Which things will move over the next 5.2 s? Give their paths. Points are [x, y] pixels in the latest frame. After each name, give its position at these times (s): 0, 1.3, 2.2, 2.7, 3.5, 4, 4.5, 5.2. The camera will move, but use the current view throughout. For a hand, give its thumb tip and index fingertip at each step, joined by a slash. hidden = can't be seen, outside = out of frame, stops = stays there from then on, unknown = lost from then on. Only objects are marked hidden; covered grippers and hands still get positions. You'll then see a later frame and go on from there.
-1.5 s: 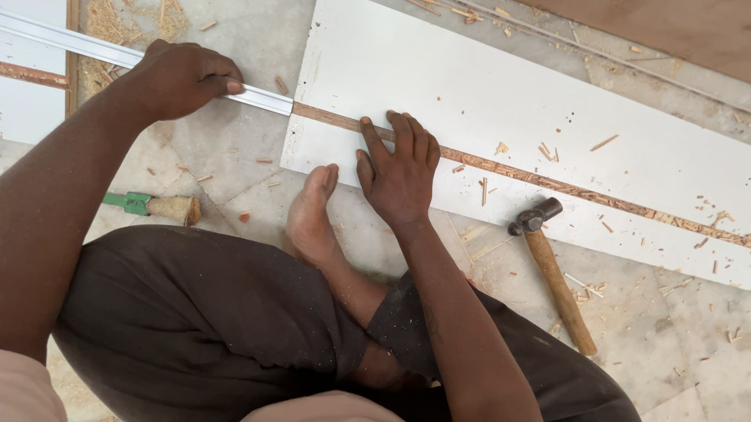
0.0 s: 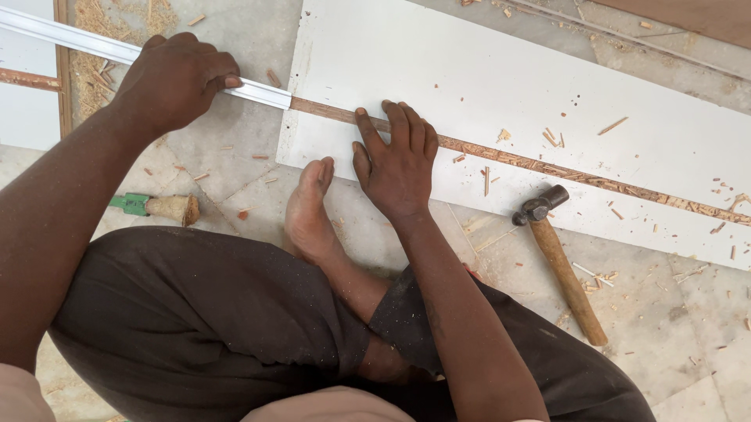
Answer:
long silver aluminium channel strip: [120, 52] [118, 47] [120, 47] [170, 51] [252, 58] [262, 49] [285, 38] [287, 36]
left hand: [227, 79]/[229, 80] [241, 89]/[215, 83] [244, 94]/[222, 78] unknown
right hand: [358, 147]/[362, 113] [360, 144]/[363, 109] [361, 142]/[366, 107] [360, 141]/[365, 106] [327, 140]/[297, 102] [342, 104]/[294, 71] [366, 85]/[312, 56] [378, 82]/[326, 55]

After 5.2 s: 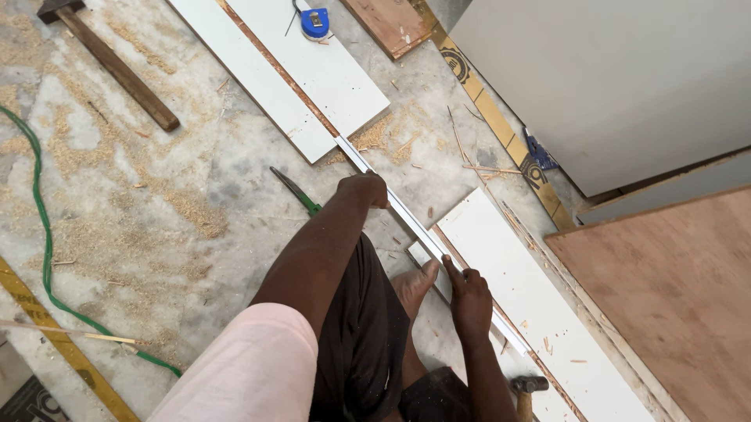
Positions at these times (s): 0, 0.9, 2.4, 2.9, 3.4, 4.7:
long silver aluminium channel strip: [425, 238] [423, 239] hidden [369, 151] [366, 164] [367, 166]
left hand: [388, 205]/[369, 176] [381, 218]/[365, 176] unknown
right hand: [459, 284]/[446, 257] [455, 281]/[446, 260] [477, 368]/[490, 352] [477, 343]/[484, 336] [457, 298]/[467, 284] [433, 252]/[440, 249]

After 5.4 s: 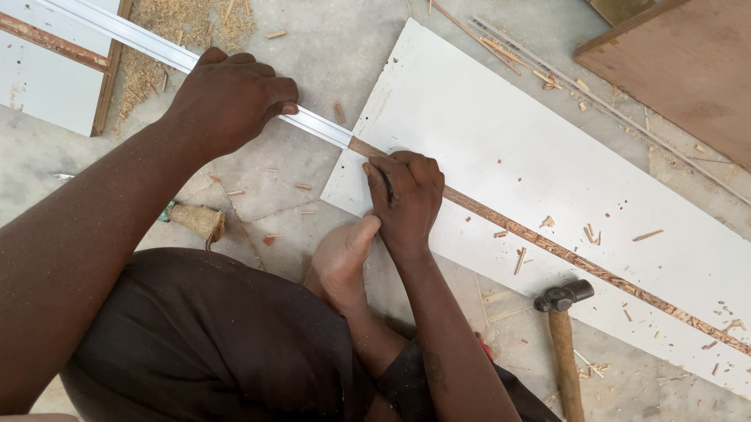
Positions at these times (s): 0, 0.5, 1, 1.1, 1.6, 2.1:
long silver aluminium channel strip: [178, 57] [181, 58] [173, 65] [174, 62] [168, 47] [92, 32]
left hand: [289, 110]/[283, 106] [287, 109]/[289, 104] [282, 113]/[283, 112] [283, 112]/[284, 110] [284, 99]/[285, 103] [257, 97]/[254, 91]
right hand: [365, 167]/[375, 162] [363, 172]/[365, 157] [359, 173]/[361, 157] [359, 173]/[360, 157] [362, 169]/[363, 155] [463, 262]/[470, 247]

